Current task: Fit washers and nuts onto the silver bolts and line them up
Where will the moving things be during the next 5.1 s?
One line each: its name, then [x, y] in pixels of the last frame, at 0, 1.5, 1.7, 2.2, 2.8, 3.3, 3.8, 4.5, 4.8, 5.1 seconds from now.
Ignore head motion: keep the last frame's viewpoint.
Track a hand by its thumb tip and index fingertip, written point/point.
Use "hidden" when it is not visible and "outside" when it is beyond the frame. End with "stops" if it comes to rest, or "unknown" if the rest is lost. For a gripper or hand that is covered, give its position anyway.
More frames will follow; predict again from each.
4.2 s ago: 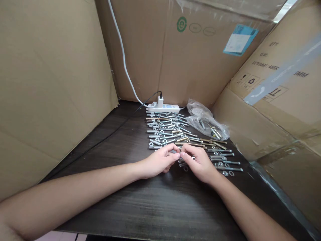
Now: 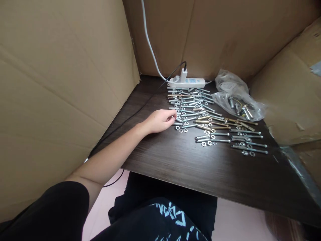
long silver bolt: [187, 126] [187, 126] [187, 126] [183, 125] [185, 117] [184, 117] [189, 114] [183, 117] [183, 119] [198, 109]
left hand: [172, 120]/[174, 122] [172, 122]/[174, 122] [172, 123]/[174, 121] [171, 125]/[171, 124] [171, 121]/[172, 118] [173, 122]/[174, 119] [177, 119]/[178, 117] [181, 122]/[180, 121] [181, 122]/[181, 120] [181, 128]/[183, 126]

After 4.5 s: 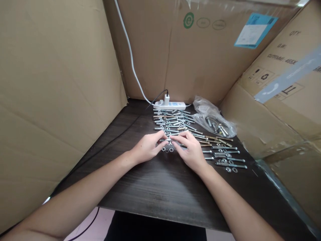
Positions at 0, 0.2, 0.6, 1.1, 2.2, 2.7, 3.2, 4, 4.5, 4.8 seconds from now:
long silver bolt: [170, 139] [170, 140] [182, 130] [183, 134] [171, 135] [170, 136] [170, 136] [159, 131] hidden hidden
silver flat washer: [171, 150] [171, 150] [171, 150] [172, 151] [165, 132] [165, 133] hidden hidden hidden hidden
thin dark washer: [167, 151] [167, 151] [167, 151] [167, 151] [167, 151] [167, 151] [167, 151] [167, 151] [175, 141] [172, 144]
left hand: [168, 143]/[167, 142] [168, 143]/[167, 141] [169, 150]/[170, 147] [172, 152]/[172, 151] [163, 134]/[165, 134] [164, 136]/[164, 134] [163, 135]/[164, 134] [160, 132]/[159, 132] [170, 148]/[170, 146] [172, 149]/[170, 148]
right hand: [174, 143]/[170, 138] [175, 143]/[171, 139] [186, 134]/[183, 131] [183, 136]/[180, 134] [178, 141]/[177, 138] [177, 142]/[175, 140] [176, 142]/[174, 141] [169, 153]/[168, 152] [177, 143]/[175, 145] [175, 147]/[171, 145]

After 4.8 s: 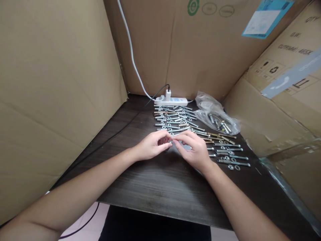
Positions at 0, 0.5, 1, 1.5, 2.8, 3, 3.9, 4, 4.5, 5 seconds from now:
left hand: [173, 145]/[171, 145] [172, 145]/[170, 144] [172, 147]/[170, 145] [162, 147]/[166, 144] [168, 145]/[173, 143] [166, 145]/[175, 145] [168, 145]/[173, 144] [168, 144]/[173, 144] [170, 146]/[170, 142] [167, 145]/[170, 141]
right hand: [176, 143]/[172, 141] [175, 144]/[170, 143] [174, 146]/[171, 145] [172, 147]/[171, 145] [171, 147]/[168, 145] [171, 148]/[170, 147] [170, 148]/[174, 151] [170, 149]/[173, 150] stops

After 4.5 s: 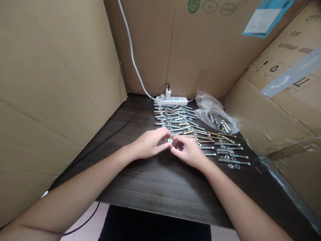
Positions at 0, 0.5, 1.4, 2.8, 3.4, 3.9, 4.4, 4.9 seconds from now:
silver hex nut: [170, 141] [170, 141] [170, 141] [172, 141] [173, 141] [173, 140] [182, 134] [180, 132]
left hand: [170, 145]/[170, 141] [167, 144]/[171, 140] [169, 145]/[168, 141] [166, 153]/[167, 148] [166, 150]/[167, 149] [166, 149]/[167, 148] [167, 132]/[169, 139] [165, 126]/[159, 134]
right hand: [171, 148]/[171, 148] [170, 148]/[171, 149] [171, 149]/[172, 149] [172, 148]/[171, 148] [173, 145]/[172, 143] [173, 144]/[172, 142] [181, 138]/[182, 134] [179, 136]/[180, 135]

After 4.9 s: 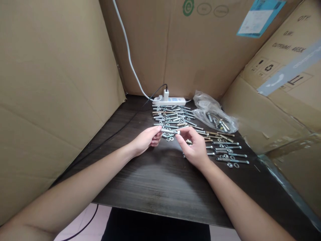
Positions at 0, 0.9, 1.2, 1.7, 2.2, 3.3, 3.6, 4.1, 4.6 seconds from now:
left hand: [163, 127]/[157, 135] [164, 128]/[158, 137] [161, 132]/[163, 130] [162, 134]/[164, 133] [162, 135]/[165, 130] [162, 132]/[164, 137] [165, 131]/[160, 141] [164, 132]/[164, 136] [166, 133]/[163, 137]
right hand: [177, 137]/[178, 135] [179, 133]/[179, 143] stops

